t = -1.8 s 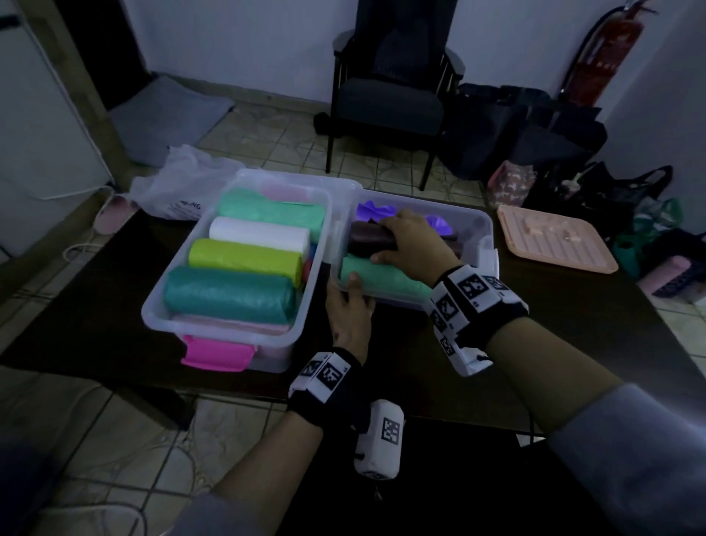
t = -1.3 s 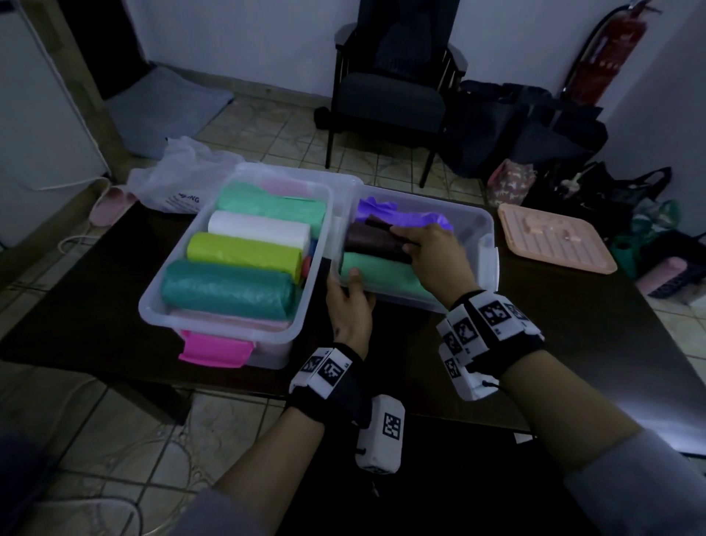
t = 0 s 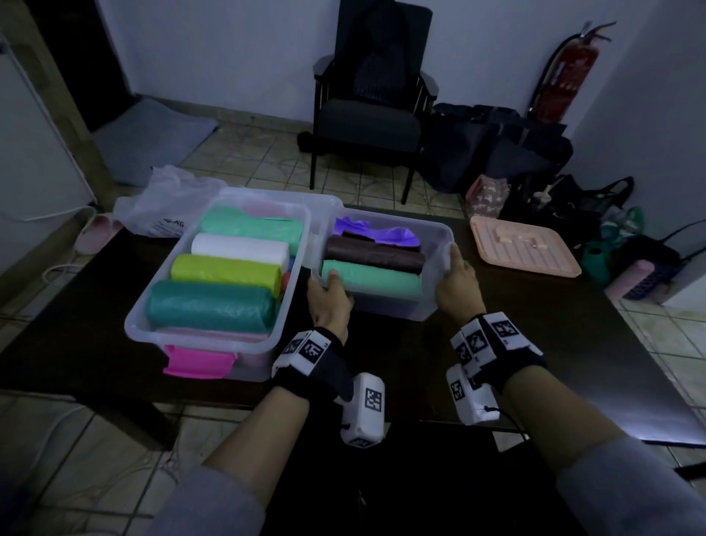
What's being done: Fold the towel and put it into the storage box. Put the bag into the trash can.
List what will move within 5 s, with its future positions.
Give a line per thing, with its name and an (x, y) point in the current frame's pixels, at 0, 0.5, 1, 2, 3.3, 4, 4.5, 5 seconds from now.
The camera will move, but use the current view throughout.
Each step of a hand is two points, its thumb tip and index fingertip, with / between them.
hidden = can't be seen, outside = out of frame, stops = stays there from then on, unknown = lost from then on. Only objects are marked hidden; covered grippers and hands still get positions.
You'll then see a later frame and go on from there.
white plastic bag: (165, 206) (165, 206) (165, 206) (165, 206) (240, 117) (336, 129) (437, 189) (580, 325)
left hand: (331, 272)/(324, 265) (334, 264)/(324, 262) (371, 215)/(380, 219) (226, 198)/(217, 208) (227, 218)/(228, 215) (240, 168)/(229, 165) (385, 225)/(377, 219) (492, 341)/(477, 291)
right hand: (435, 275)/(451, 246) (434, 276)/(451, 247) (424, 258)/(434, 259) (252, 166)/(258, 169) (279, 128)/(267, 119) (372, 127)/(352, 105) (441, 281)/(407, 259) (589, 432)/(568, 385)

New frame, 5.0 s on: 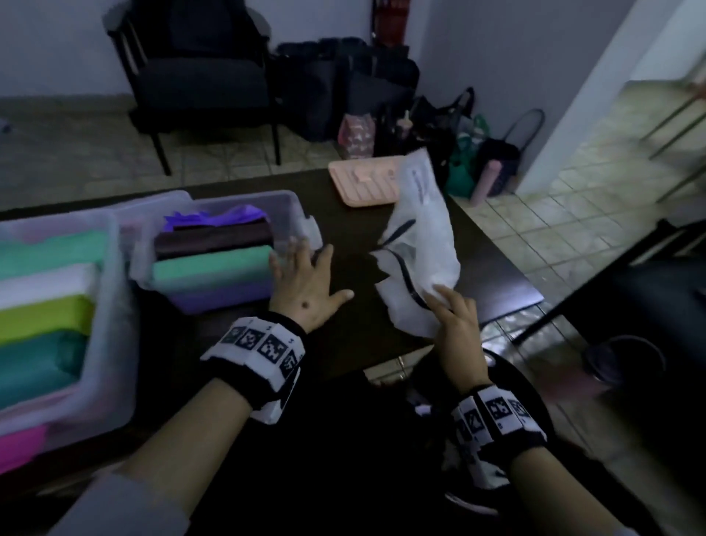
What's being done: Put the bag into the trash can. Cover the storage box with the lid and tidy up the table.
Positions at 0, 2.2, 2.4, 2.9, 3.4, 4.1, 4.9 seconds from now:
white plastic bag: (419, 245) (446, 443) (436, 437) hidden hidden hidden hidden
clear lid with pink handle: (132, 212) (132, 212) (132, 212) (132, 212) (132, 212) (120, 223) (65, 176)
left hand: (354, 287)/(330, 243) (406, 321)/(384, 294) (388, 278)/(373, 277) (67, 182)/(60, 194) (23, 212)/(38, 219) (24, 209)/(42, 220) unknown
right hand: (452, 331)/(430, 299) (428, 403)/(430, 399) (386, 379)/(379, 368) (179, 211)/(177, 212) (133, 175)/(141, 168) (144, 218)/(111, 188) (120, 161)/(116, 149)

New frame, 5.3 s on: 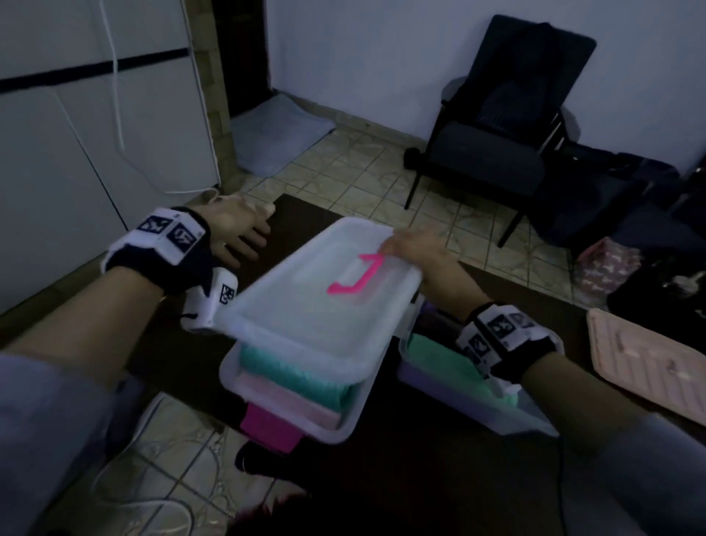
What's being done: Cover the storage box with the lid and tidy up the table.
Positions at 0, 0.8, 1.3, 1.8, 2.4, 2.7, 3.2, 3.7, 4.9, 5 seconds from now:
small clear storage box: (469, 376) (469, 376) (469, 376) (469, 376) (531, 392) (540, 388) (576, 394) (573, 392) (591, 398) (591, 398)
large clear storage box with pink latches: (314, 370) (314, 370) (326, 353) (351, 337) (378, 332) (362, 324) (352, 320) (363, 328) (373, 332) (372, 332)
clear lid with pink handle: (329, 296) (324, 328) (326, 328) (352, 313) (382, 305) (375, 304) (365, 298) (375, 309) (381, 312) (379, 314)
left hand: (272, 222)/(276, 242) (276, 320)/(259, 321) (268, 333)/(248, 338) (300, 291)/(285, 292) (346, 279)/(341, 255) (443, 349)/(441, 308) (440, 330)/(448, 279) (444, 351)/(463, 311) (425, 323)/(403, 281) (424, 325)/(404, 284)
right hand: (393, 262)/(379, 246) (390, 313)/(360, 276) (390, 262)/(394, 259) (446, 278)/(450, 280) (488, 369)/(514, 349) (510, 372)/(528, 347) (550, 380)/(565, 353) (549, 379)/(565, 353) (468, 324)/(488, 310) (468, 328)/(492, 314)

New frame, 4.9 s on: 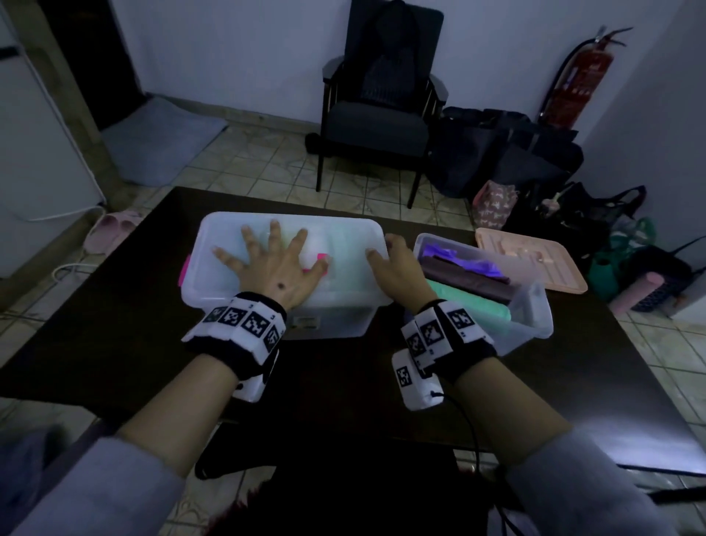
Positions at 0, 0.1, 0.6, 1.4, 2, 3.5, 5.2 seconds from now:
large clear storage box with pink latches: (289, 282) (289, 284) (287, 285) (285, 286) (280, 286) (318, 279) (279, 278)
clear lid with pink handle: (289, 259) (289, 262) (288, 263) (287, 262) (282, 265) (316, 257) (283, 257)
left hand: (329, 255)/(304, 227) (329, 257)/(306, 231) (330, 258)/(305, 231) (379, 258)/(385, 230) (377, 258)/(370, 231) (204, 235)/(193, 240) (541, 304)/(526, 279)
right hand: (368, 249)/(385, 236) (370, 253)/(390, 240) (367, 254)/(388, 262) (411, 232)/(377, 256) (395, 251)/(381, 254) (214, 257)/(234, 223) (589, 288)/(595, 286)

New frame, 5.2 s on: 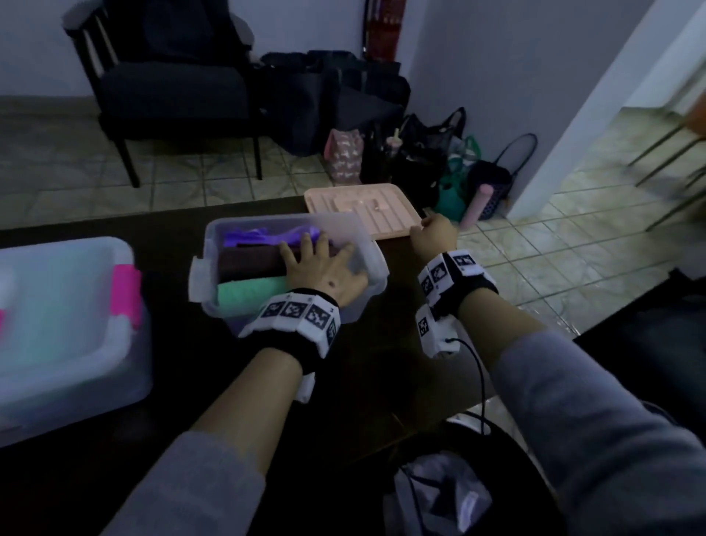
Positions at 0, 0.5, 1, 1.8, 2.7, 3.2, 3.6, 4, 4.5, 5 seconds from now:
small clear storage box: (287, 271) (287, 271) (287, 271) (287, 271) (287, 271) (314, 326) (313, 326) (308, 326) stops
peach lid with white handle: (364, 210) (367, 208) (370, 207) (386, 177) (304, 269) (313, 271) (314, 273) stops
left hand: (367, 267)/(351, 240) (367, 260)/(350, 242) (364, 259)/(350, 246) (337, 260)/(319, 226) (219, 288)/(213, 277) (222, 295)/(220, 285) (221, 300)/(229, 291) (228, 302)/(213, 279) (230, 305)/(207, 283) (235, 302)/(237, 305)

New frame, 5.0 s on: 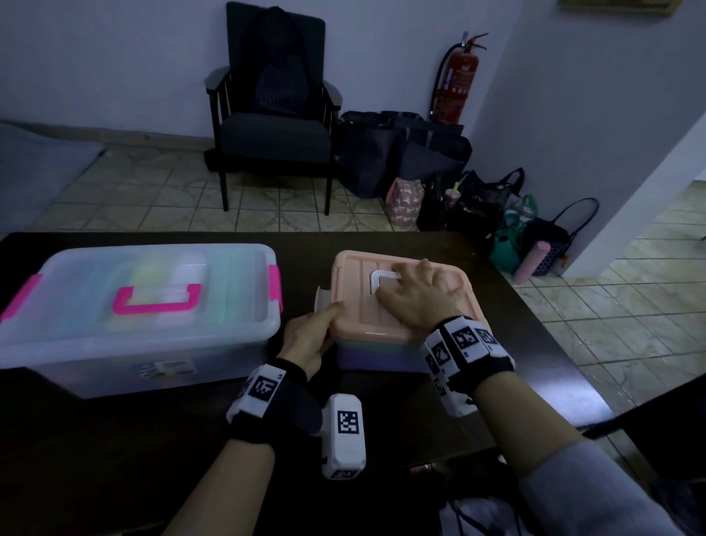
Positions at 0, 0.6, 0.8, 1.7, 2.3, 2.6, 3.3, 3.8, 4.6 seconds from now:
small clear storage box: (392, 337) (392, 334) (391, 337) (395, 341) (388, 340) (392, 335) (379, 331) stops
peach lid with white handle: (404, 296) (406, 297) (406, 297) (408, 303) (390, 292) (390, 292) (383, 299) stops
left hand: (346, 306)/(344, 310) (345, 305)/(347, 303) (345, 307)/(349, 303) (345, 310)/(345, 291) (322, 291)/(320, 292) (385, 269)/(379, 246) (442, 291)/(444, 267) (442, 290)/(442, 267) (215, 274)/(173, 253)
right hand: (378, 289)/(390, 263) (339, 285)/(346, 258) (339, 287)/(346, 260) (342, 296)/(349, 266) (426, 272)/(422, 249) (439, 290)/(483, 284) (454, 315)/(442, 301) (480, 261)/(424, 280) (341, 290)/(378, 271)

